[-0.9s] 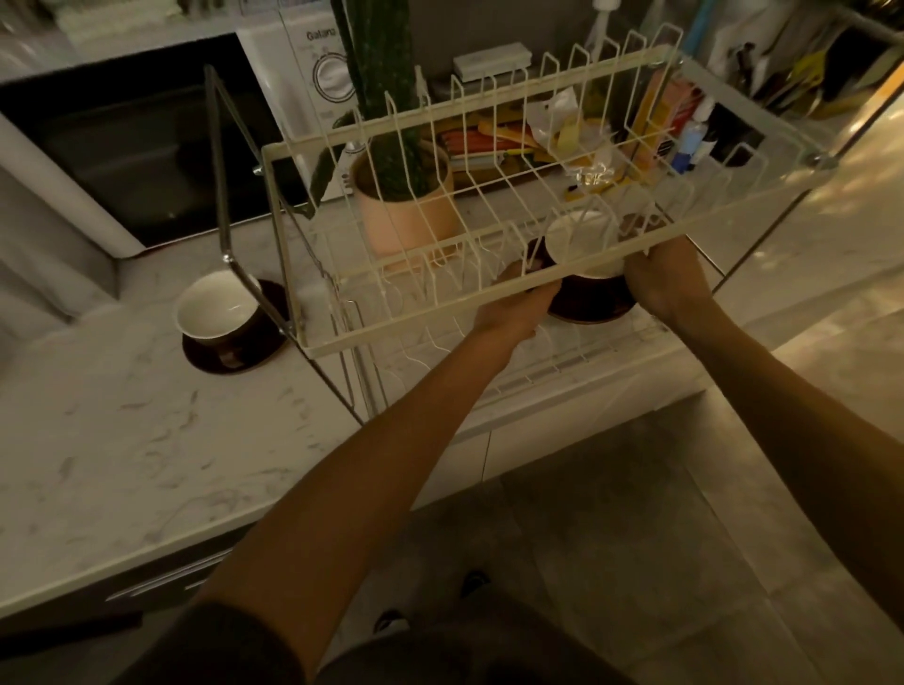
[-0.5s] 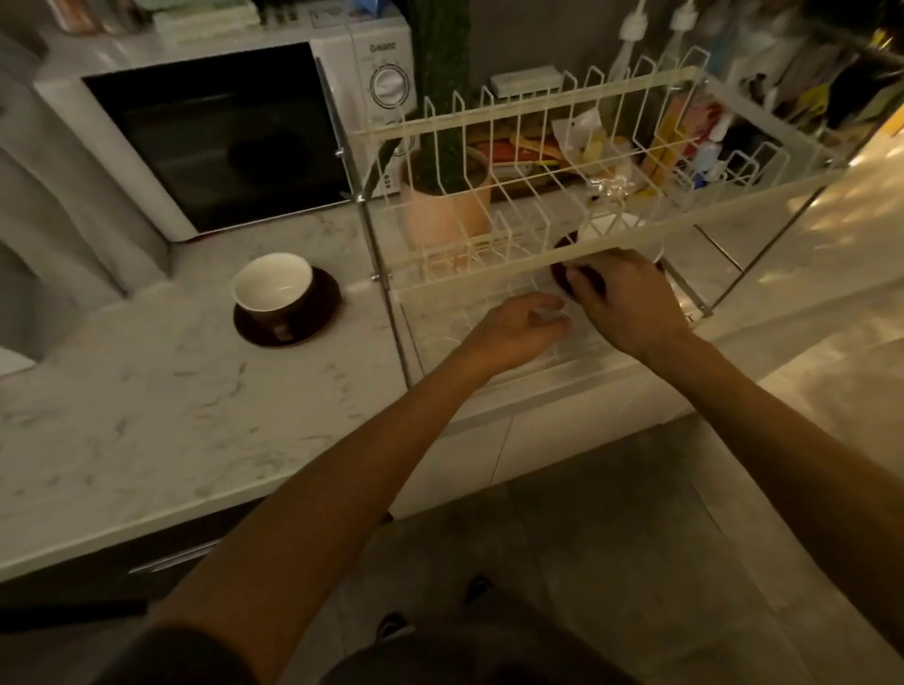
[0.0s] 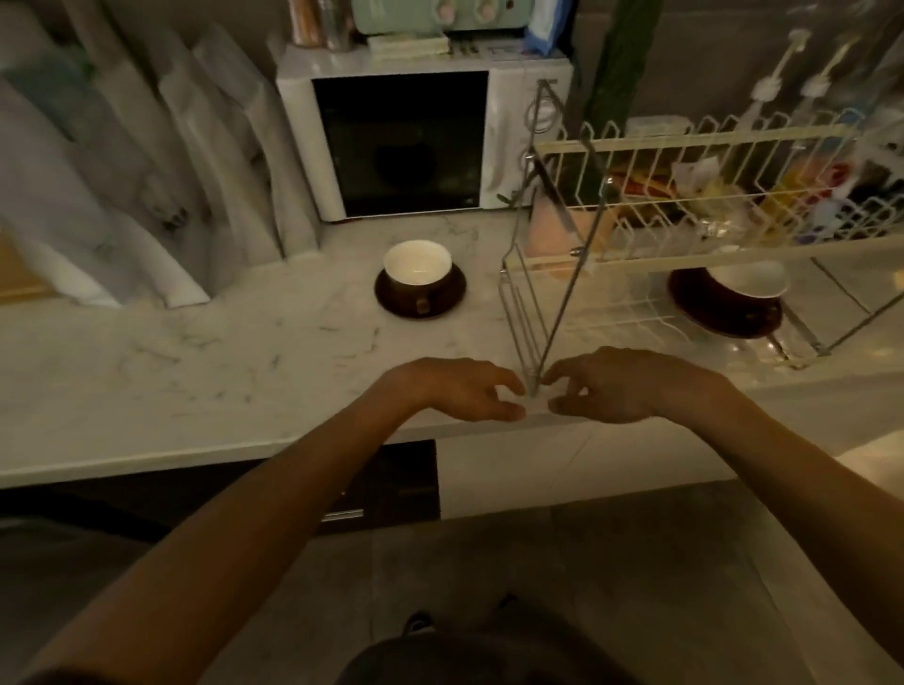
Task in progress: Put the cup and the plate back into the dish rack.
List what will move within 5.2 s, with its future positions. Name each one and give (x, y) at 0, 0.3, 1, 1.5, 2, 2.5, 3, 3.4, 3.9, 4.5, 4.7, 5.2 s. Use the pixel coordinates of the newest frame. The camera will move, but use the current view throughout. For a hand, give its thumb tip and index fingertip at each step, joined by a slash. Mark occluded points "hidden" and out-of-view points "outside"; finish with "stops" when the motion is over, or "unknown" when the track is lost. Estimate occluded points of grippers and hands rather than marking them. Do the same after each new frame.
brown cup with white inside on brown saucer: (420, 278) (420, 278) (420, 278) (425, 285) (426, 287) (413, 314) (413, 354) (451, 406) (560, 436) (643, 367) (625, 338) (595, 306)
left hand: (525, 410)/(525, 387) (394, 369)/(393, 337) (377, 260)/(365, 266) (390, 258)/(379, 268) (395, 271)/(388, 264) (381, 301)/(372, 294) (377, 347)/(364, 333) (422, 405)/(400, 389) (548, 439)/(521, 413) (641, 360)/(609, 340) (619, 324)/(592, 311) (587, 291)/(575, 282)
right hand: (543, 403)/(537, 378) (453, 353)/(460, 325) (431, 244)/(454, 244) (441, 249)/(454, 252) (452, 263)/(450, 256) (437, 288)/(435, 278) (435, 329)/(435, 310) (485, 384)/(481, 358) (610, 418)/(605, 391) (701, 340)/(690, 318) (681, 312)/(672, 295) (638, 273)/(633, 269)

